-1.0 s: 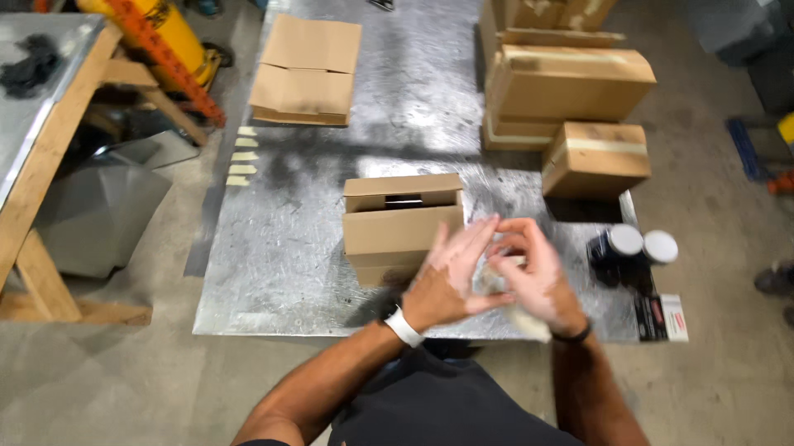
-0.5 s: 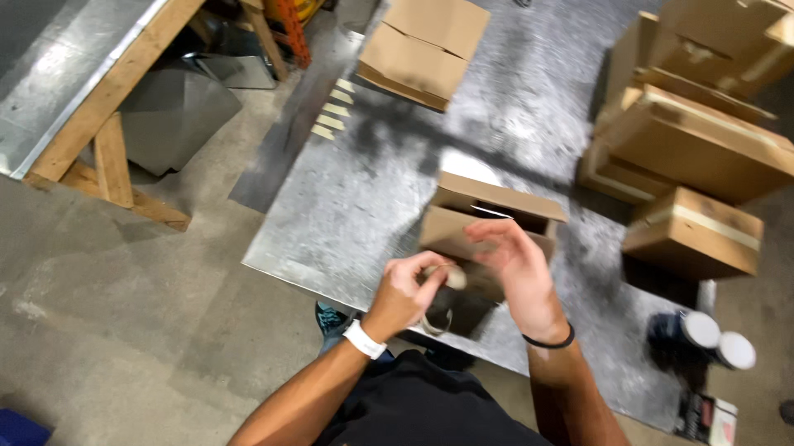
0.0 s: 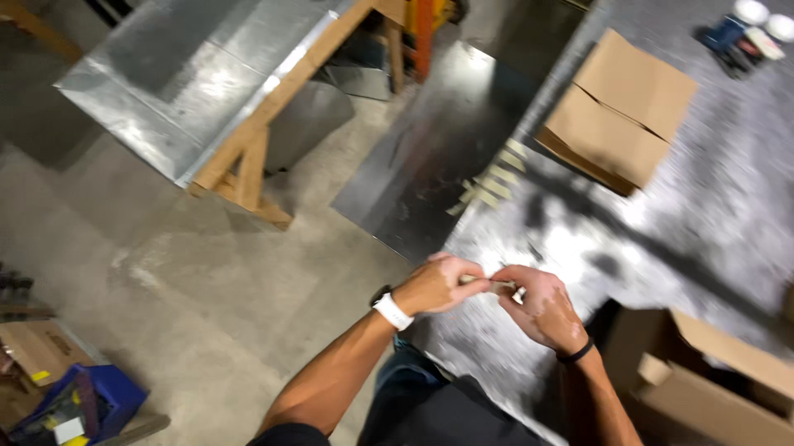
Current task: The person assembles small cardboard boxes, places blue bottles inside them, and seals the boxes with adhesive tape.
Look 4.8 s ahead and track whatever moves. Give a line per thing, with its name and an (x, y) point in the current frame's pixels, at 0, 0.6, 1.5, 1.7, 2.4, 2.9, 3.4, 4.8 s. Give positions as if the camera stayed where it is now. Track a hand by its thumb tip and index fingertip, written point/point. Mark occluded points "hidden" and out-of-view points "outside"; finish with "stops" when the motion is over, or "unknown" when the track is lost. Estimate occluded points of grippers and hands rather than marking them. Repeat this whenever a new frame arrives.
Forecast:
small brown cardboard box: (707, 379) (707, 379) (707, 379) (707, 379) (707, 379) (707, 379) (723, 392) (689, 386)
strip of beige tape: (491, 284) (472, 239) (465, 213) (467, 216) (469, 207) (494, 210) stops
left hand: (488, 285)/(485, 291) (458, 228)/(454, 233) (450, 201)/(445, 206) (451, 208)/(446, 213) (419, 226)/(408, 233) (457, 200)/(440, 192) (719, 397)/(735, 378) outside
right hand: (500, 294)/(493, 278) (485, 246)/(490, 253) (490, 215)/(492, 224) (492, 218)/(494, 227) (451, 229)/(474, 208) (529, 288)/(557, 269) outside outside

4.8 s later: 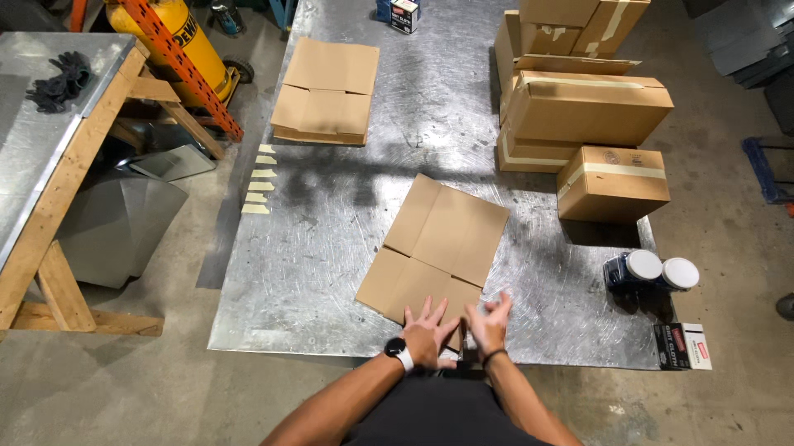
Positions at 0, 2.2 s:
small brown cardboard box: (433, 256) (328, 79)
left hand: (458, 369)/(461, 315) (450, 216)/(465, 232)
right hand: (470, 303)/(502, 293) (638, 157)/(644, 158)

